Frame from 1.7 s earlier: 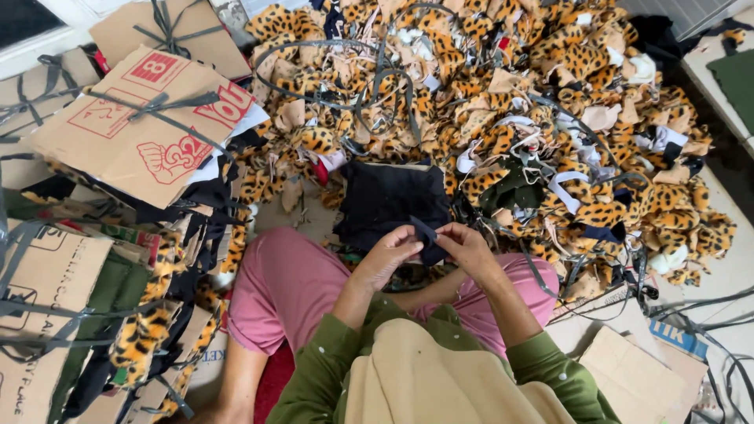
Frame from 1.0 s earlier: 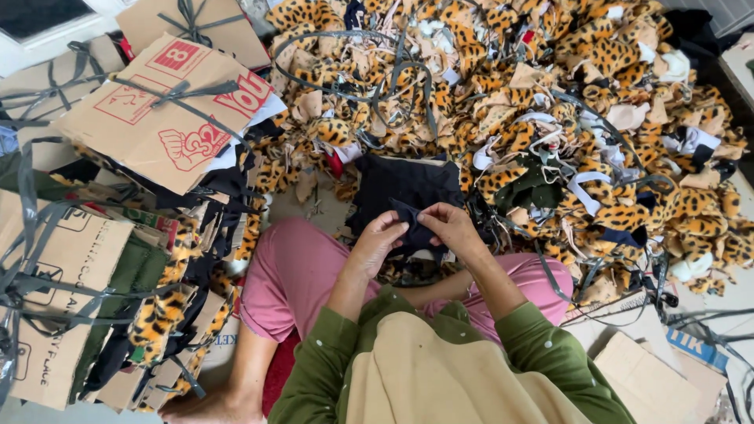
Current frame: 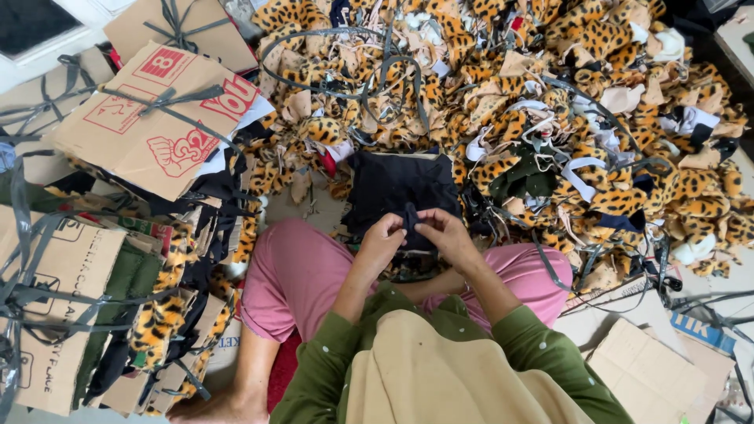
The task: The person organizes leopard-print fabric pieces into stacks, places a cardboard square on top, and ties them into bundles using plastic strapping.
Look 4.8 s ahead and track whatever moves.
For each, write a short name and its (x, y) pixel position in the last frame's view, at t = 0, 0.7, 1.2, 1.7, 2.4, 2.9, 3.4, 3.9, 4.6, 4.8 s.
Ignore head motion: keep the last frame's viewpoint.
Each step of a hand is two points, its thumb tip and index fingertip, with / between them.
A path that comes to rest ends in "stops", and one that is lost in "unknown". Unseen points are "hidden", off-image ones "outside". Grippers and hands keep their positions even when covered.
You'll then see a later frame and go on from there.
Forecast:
small dark navy fabric piece: (410, 224) (409, 197) (424, 184) stops
long black fabric piece: hidden hidden hidden hidden hidden (554, 211) (562, 203) (558, 197) (444, 225) (429, 222)
left hand: (404, 231)/(408, 224) (403, 217)/(395, 191) (405, 212)/(391, 191) (390, 212)/(374, 189) (388, 217)/(372, 194) (396, 213)/(378, 191) (399, 212)/(383, 191) (444, 220)/(437, 191) (441, 222)/(443, 210) (413, 213)/(413, 202)
right hand: (412, 227)/(414, 216) (402, 214)/(408, 185) (418, 202)/(418, 172) (549, 159)/(552, 150) (552, 228)/(546, 214) (554, 217)/(558, 203) (564, 198)/(565, 200) (553, 195)/(558, 183) (449, 253)/(447, 227) (457, 226)/(451, 227)

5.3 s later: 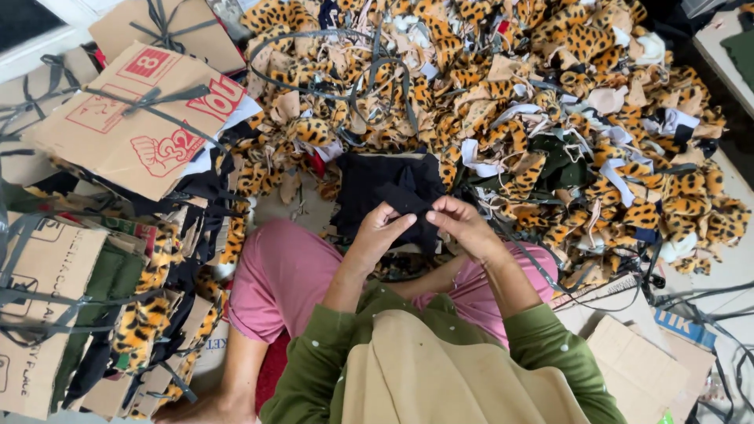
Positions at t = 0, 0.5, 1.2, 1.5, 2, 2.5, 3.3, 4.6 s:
long black fabric piece: (408, 204) (427, 219) (432, 156) (415, 199) (405, 188) (405, 188) hidden hidden
left hand: (412, 220)/(408, 201) (428, 236)/(427, 217) (405, 196)/(395, 172) (396, 218)/(387, 198) (400, 228)/(386, 197) (399, 225)/(387, 196) (400, 224)/(385, 196) (381, 218)/(366, 189)
right hand: (427, 215)/(432, 213) (426, 232)/(435, 198) (438, 156)/(454, 126) (421, 213)/(431, 190) (392, 202)/(398, 173) (391, 200)/(394, 177) (535, 203)/(535, 188) (499, 164)/(505, 115)

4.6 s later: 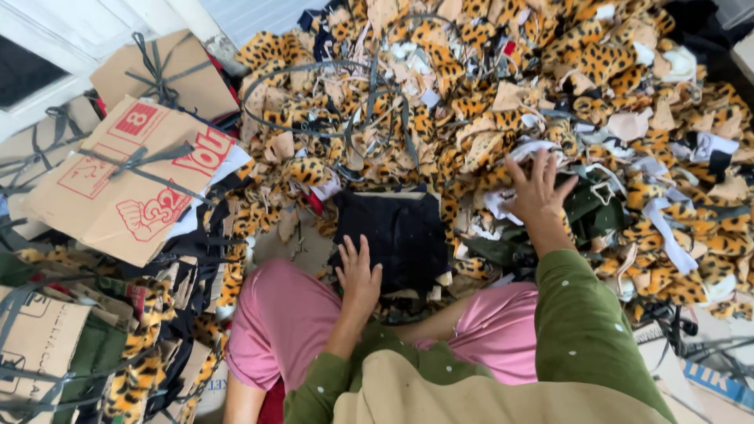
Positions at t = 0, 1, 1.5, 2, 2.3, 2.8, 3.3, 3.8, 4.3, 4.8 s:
narrow navy fabric scrap: hidden hidden (522, 184) (511, 241) (533, 280) (483, 253) stops
tangled bunch of leopard and dark scraps: hidden hidden hidden hidden hidden (547, 139) (547, 139) (548, 134) (545, 141) (574, 180)
left hand: (378, 265)/(362, 236) (380, 262)/(363, 235) (373, 262)/(355, 235) (428, 273)/(423, 242) (431, 284)/(426, 251) (410, 279)/(404, 243) (413, 275)/(405, 238) (501, 206)/(498, 170) (489, 211)/(487, 177) (524, 237)/(524, 206)
right hand: (505, 203)/(509, 154) (511, 229)/(513, 199) (516, 190)/(523, 182) (516, 255)/(520, 261) (529, 282)/(529, 279) (522, 193)/(525, 171) (511, 190)/(502, 174) (530, 157)/(543, 131) (507, 163)/(510, 152) (599, 219)/(615, 202)

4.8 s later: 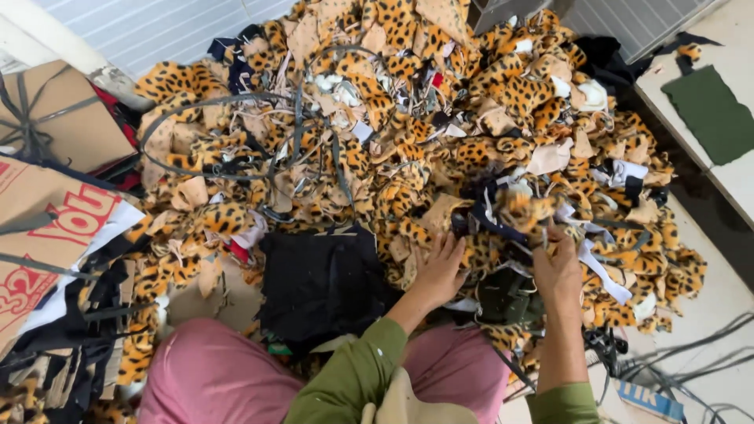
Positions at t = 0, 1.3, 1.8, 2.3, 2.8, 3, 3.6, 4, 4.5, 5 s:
tangled bunch of leopard and dark scraps: (509, 212) (472, 207) stops
wide black fabric piece: hidden (478, 185) (472, 276) (376, 334) (337, 295) (335, 275) (344, 278) stops
left hand: (466, 271)/(463, 239) (454, 205)/(448, 168) (464, 288)/(471, 257) (342, 348)/(352, 323) (295, 330)/(272, 296) (322, 323)/(307, 291) (325, 324)/(312, 294) (448, 387)/(453, 343) outside/(541, 418) outside/(546, 413)
right hand: (535, 252)/(548, 233) (495, 192)/(507, 162) (479, 273)/(493, 226) (352, 342)/(346, 300) (325, 300)/(323, 269) (318, 312)/(319, 278) (314, 312)/(319, 277) (441, 362)/(459, 335) outside outside

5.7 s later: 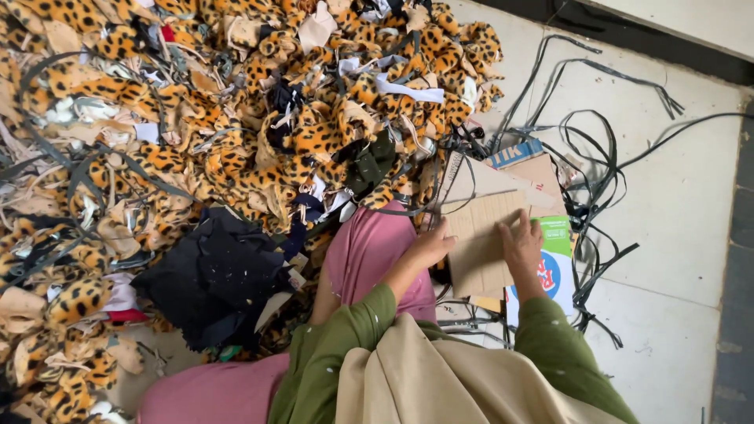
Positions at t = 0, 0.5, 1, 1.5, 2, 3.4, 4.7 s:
plain cardboard square: (487, 243) (501, 287) (209, 288) (182, 315) (200, 290) (203, 305) (200, 287)
left hand: (458, 239)/(445, 218) (428, 244)/(427, 222) (177, 365)/(177, 344) (233, 327)/(176, 318) (252, 311)/(205, 289) (230, 325)/(189, 319) (196, 328)/(186, 324)
right hand: (499, 225)/(523, 210) (518, 256)/(535, 259) (235, 234)/(241, 220) (244, 307)/(175, 285) (256, 291)/(191, 276) (260, 323)/(204, 290) (324, 247)/(331, 226)

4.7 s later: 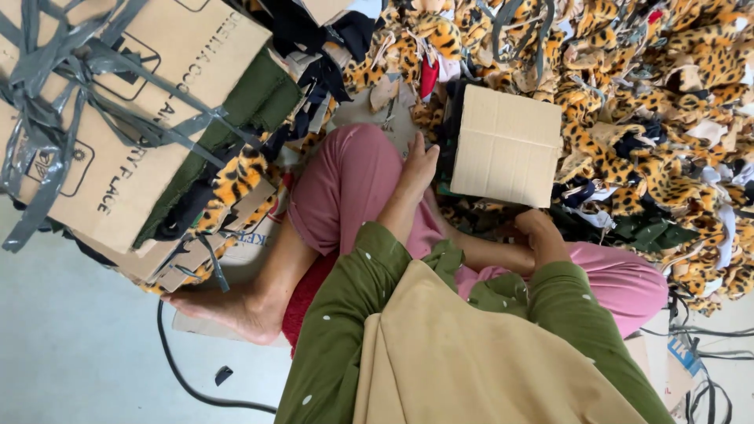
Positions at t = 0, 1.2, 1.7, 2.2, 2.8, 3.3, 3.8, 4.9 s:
left hand: (438, 146)/(417, 134) (438, 149)/(418, 138) (440, 149)/(420, 138) (441, 147)/(421, 135) (444, 150)/(426, 136) (452, 150)/(435, 135) (458, 145)/(438, 129) (451, 151)/(436, 130)
right hand: (514, 221)/(526, 218) (506, 202)/(496, 203) (506, 207)/(499, 205) (519, 201)/(515, 209) (535, 199)/(523, 202) (527, 201)/(525, 199) (514, 209)/(503, 208) (507, 210)/(495, 213)

